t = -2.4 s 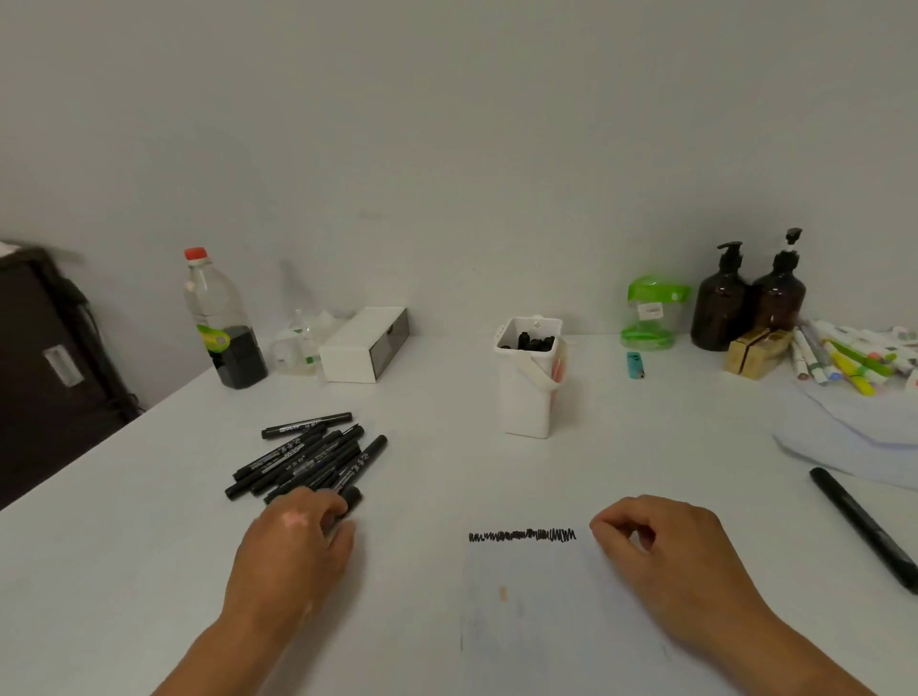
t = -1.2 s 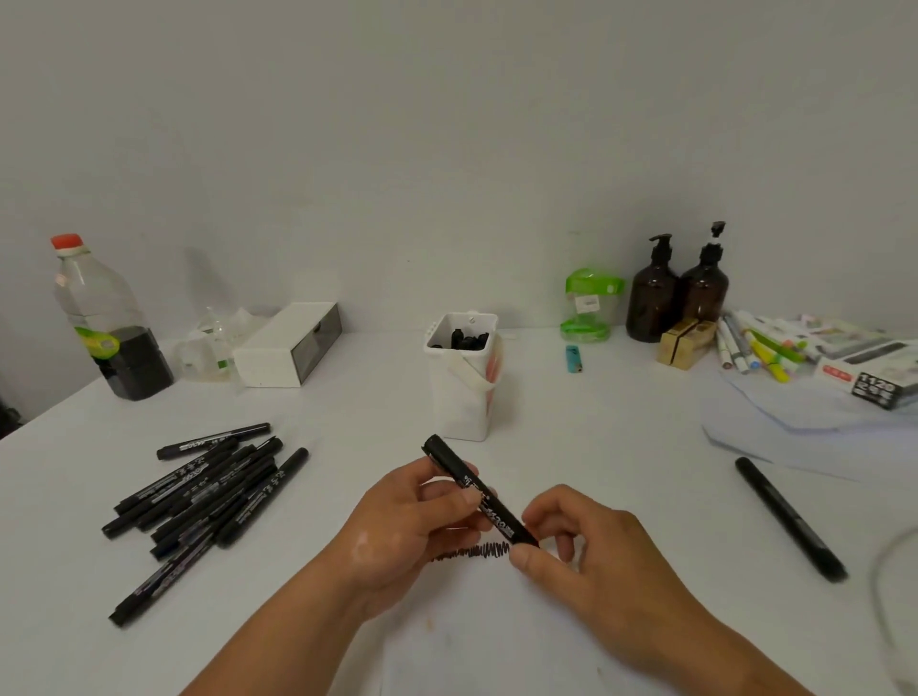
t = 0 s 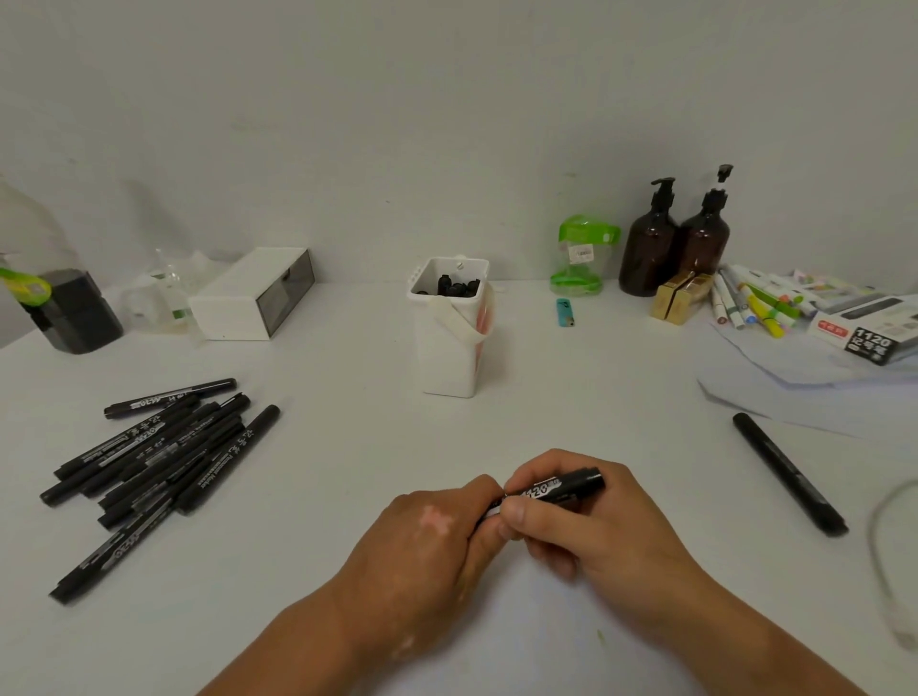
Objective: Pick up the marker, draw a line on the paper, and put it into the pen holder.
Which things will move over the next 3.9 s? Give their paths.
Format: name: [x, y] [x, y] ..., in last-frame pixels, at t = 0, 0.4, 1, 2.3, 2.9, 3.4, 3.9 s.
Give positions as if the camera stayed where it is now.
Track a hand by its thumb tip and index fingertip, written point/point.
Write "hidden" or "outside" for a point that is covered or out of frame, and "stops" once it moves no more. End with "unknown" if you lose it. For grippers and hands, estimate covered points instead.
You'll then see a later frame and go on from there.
black marker: [534, 495] [545, 503] [549, 495] [567, 476] [572, 475] [619, 439] [589, 448]
left hand: [520, 520]/[499, 525] [531, 528]/[503, 542] [543, 519]/[520, 513] [512, 543]/[489, 484] [511, 543]/[488, 487] [433, 482]/[434, 438] [470, 482]/[481, 448]
right hand: [509, 506]/[507, 499] [514, 511]/[513, 506] [522, 512]/[521, 499] [521, 498]/[519, 486] [527, 499]/[528, 494] [574, 451]/[568, 436] [588, 448]/[570, 439]

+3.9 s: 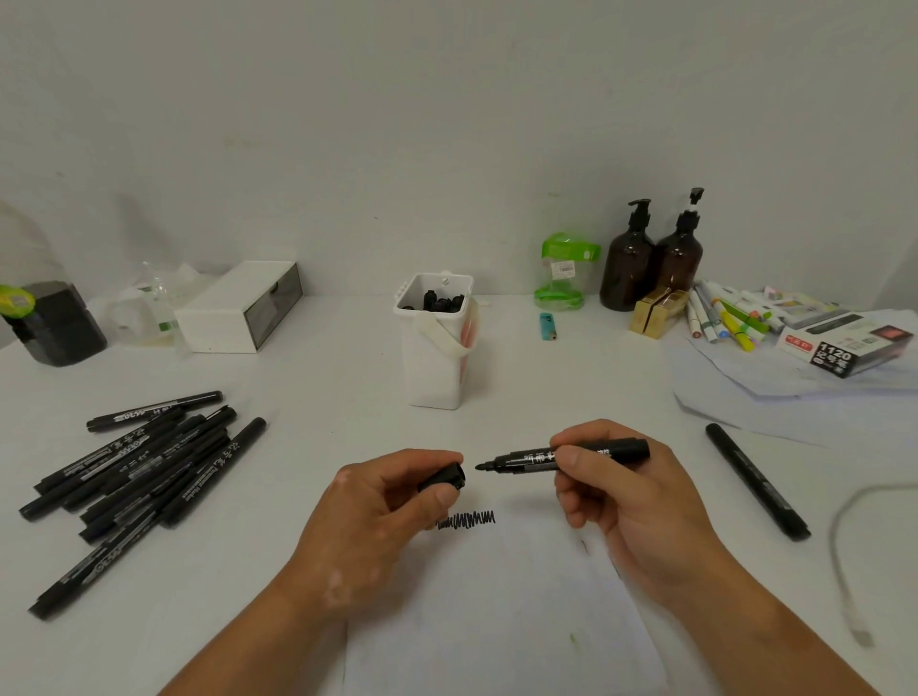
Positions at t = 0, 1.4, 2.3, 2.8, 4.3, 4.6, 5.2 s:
black marker: [565, 458] [503, 485] [429, 453] [456, 301] hidden hidden hidden
left hand: [453, 492]/[463, 459] [447, 472]/[446, 488] [441, 468]/[448, 440] [389, 439]/[382, 420] [374, 455]/[375, 466] [381, 472]/[384, 480] [194, 493]/[201, 488]
right hand: [564, 457]/[548, 449] [503, 495]/[527, 490] [455, 454]/[454, 422] [489, 253]/[494, 250] [536, 433]/[525, 440] [539, 491]/[530, 496] [516, 508]/[521, 521]

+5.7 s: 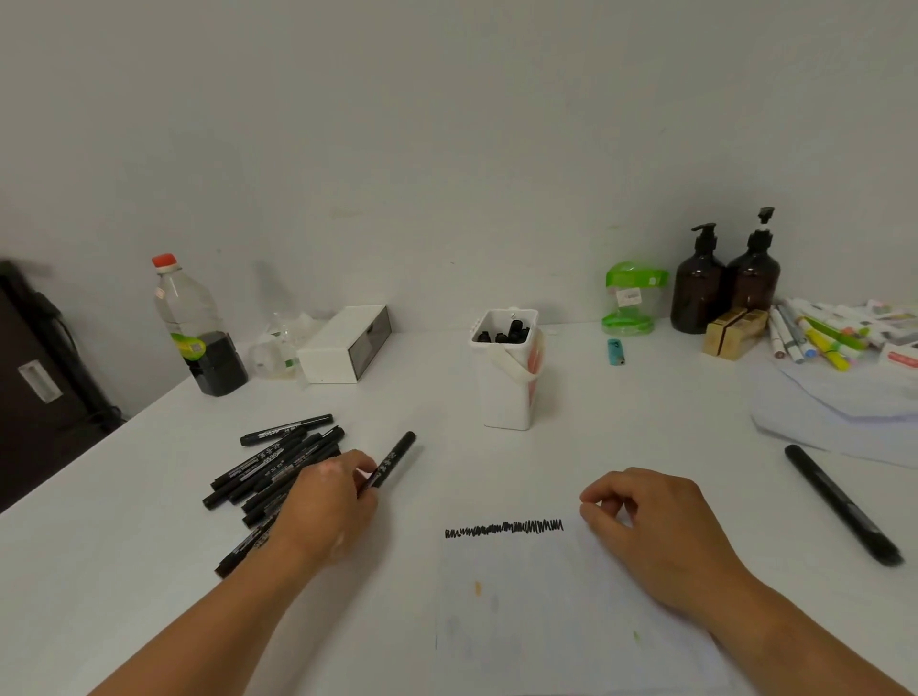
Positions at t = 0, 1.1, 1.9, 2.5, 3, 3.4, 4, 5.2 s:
black marker: [379, 474] [521, 468] [544, 484] [568, 495] [563, 502] [628, 463] [613, 492] [644, 473]
left hand: [371, 483]/[375, 462] [533, 480]/[533, 469] [524, 500]/[539, 467] [561, 514]/[556, 527] [565, 519]/[563, 527] [554, 540]/[534, 496] [558, 560]/[541, 505] [544, 530]/[532, 486]
right hand: [584, 515]/[586, 523] [555, 491]/[558, 450] [568, 492]/[564, 470] [548, 502]/[557, 508] [547, 504]/[555, 508] [621, 458]/[598, 450] [575, 508]/[573, 500] [599, 485]/[599, 485]

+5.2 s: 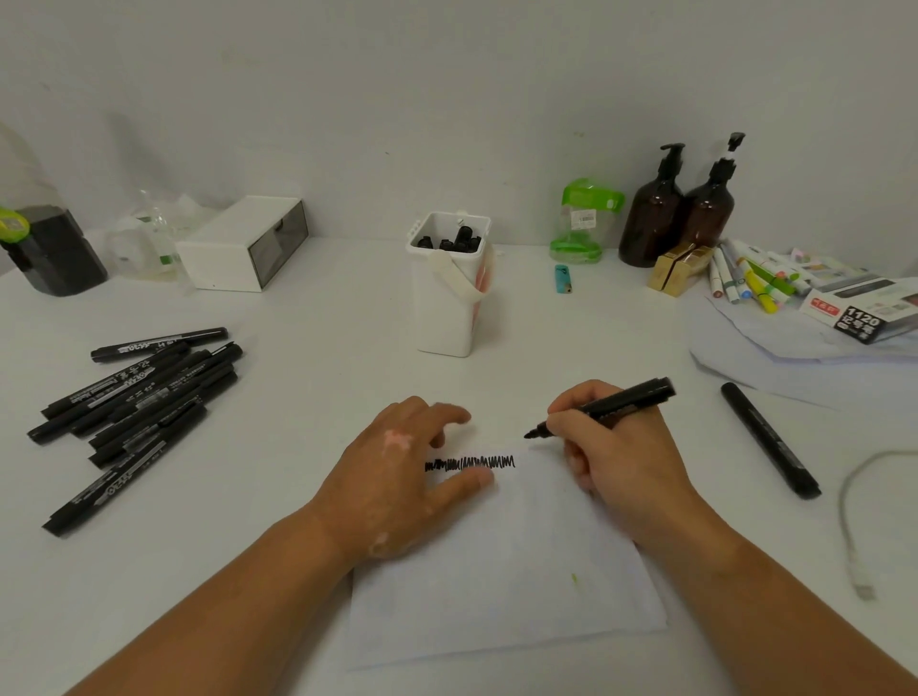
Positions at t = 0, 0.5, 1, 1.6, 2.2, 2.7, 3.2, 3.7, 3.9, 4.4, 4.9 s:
black marker: [601, 409] [580, 404] [527, 422] [515, 426] [499, 408] [450, 417] [450, 400] [461, 165] [450, 206] hidden hidden
left hand: [486, 470]/[473, 420] [446, 430]/[444, 406] [467, 438]/[477, 418] [464, 418]/[459, 429] [454, 400]/[465, 400] [447, 389]/[466, 389] [448, 404]/[455, 406] [408, 386]/[408, 408] [406, 389]/[406, 405] stops
right hand: [549, 421]/[550, 421] [575, 396]/[556, 394] [534, 423]/[528, 405] [528, 435]/[525, 423] [518, 424]/[527, 408] [511, 431]/[505, 417] [481, 372]/[476, 356] [475, 125]/[474, 125] [456, 167]/[460, 155] [457, 219]/[454, 228] [494, 257]/[485, 269]

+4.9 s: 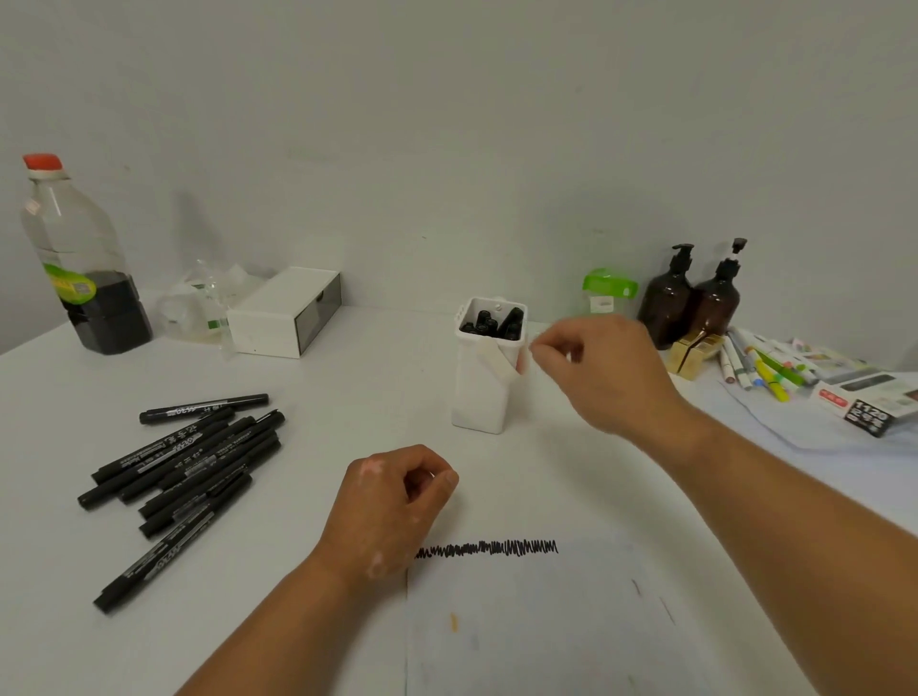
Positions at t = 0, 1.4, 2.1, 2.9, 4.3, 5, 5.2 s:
black marker: [174, 542] [202, 514] [485, 498] [546, 505] [591, 520] [617, 517] [613, 518]
left hand: [450, 472]/[451, 485] [200, 525]/[202, 520] [485, 491]/[504, 483] [516, 518]/[522, 494] [590, 539]/[555, 530] [539, 566]/[532, 512] [539, 563]/[538, 523]
right hand: [540, 348]/[532, 359] [576, 525]/[575, 546] [569, 524]/[566, 540] [584, 516]/[580, 494] [561, 527]/[572, 527] [565, 528]/[569, 521] [564, 529]/[566, 522]

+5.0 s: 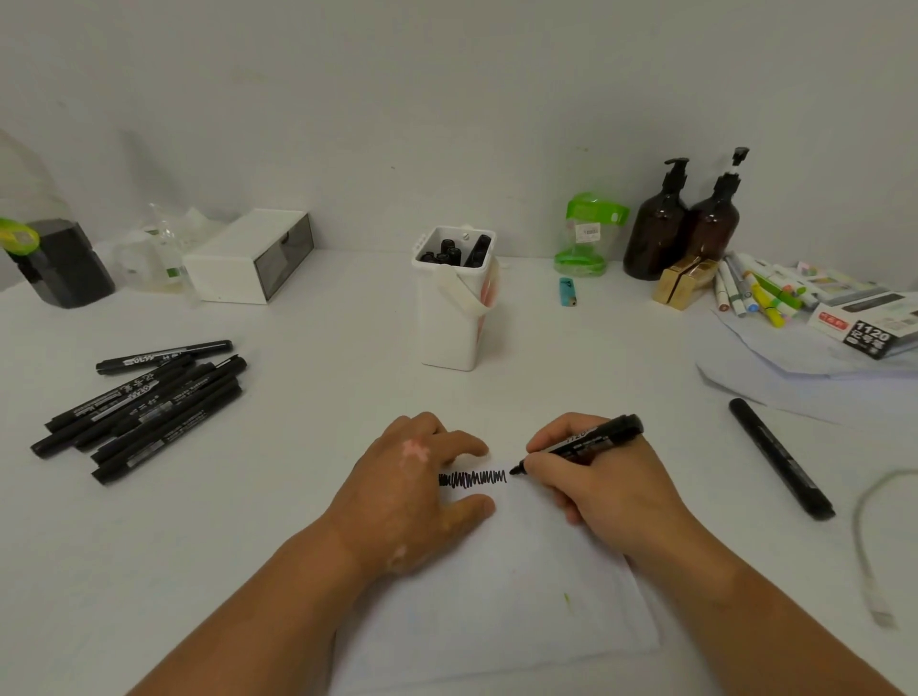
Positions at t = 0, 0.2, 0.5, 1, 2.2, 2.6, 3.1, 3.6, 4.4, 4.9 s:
black marker: [578, 445] [573, 447] [573, 448] [579, 444] [596, 404] [568, 416] [526, 432] [531, 431] [445, 427] [482, 452]
left hand: [497, 496]/[494, 445] [498, 494]/[500, 455] [496, 495]/[499, 457] [498, 494]/[499, 457] [471, 432]/[484, 405] [481, 443]/[488, 430] [467, 417]/[463, 439] [470, 418]/[466, 442] [448, 395]/[456, 393] [505, 473]/[492, 450]
right hand: [525, 459]/[529, 452] [524, 460]/[526, 453] [527, 465]/[525, 457] [530, 460]/[530, 454] [592, 393]/[591, 406] [571, 413]/[567, 407] [530, 441]/[540, 432] [539, 439]/[552, 435] [523, 437]/[523, 398] [507, 440]/[512, 425]

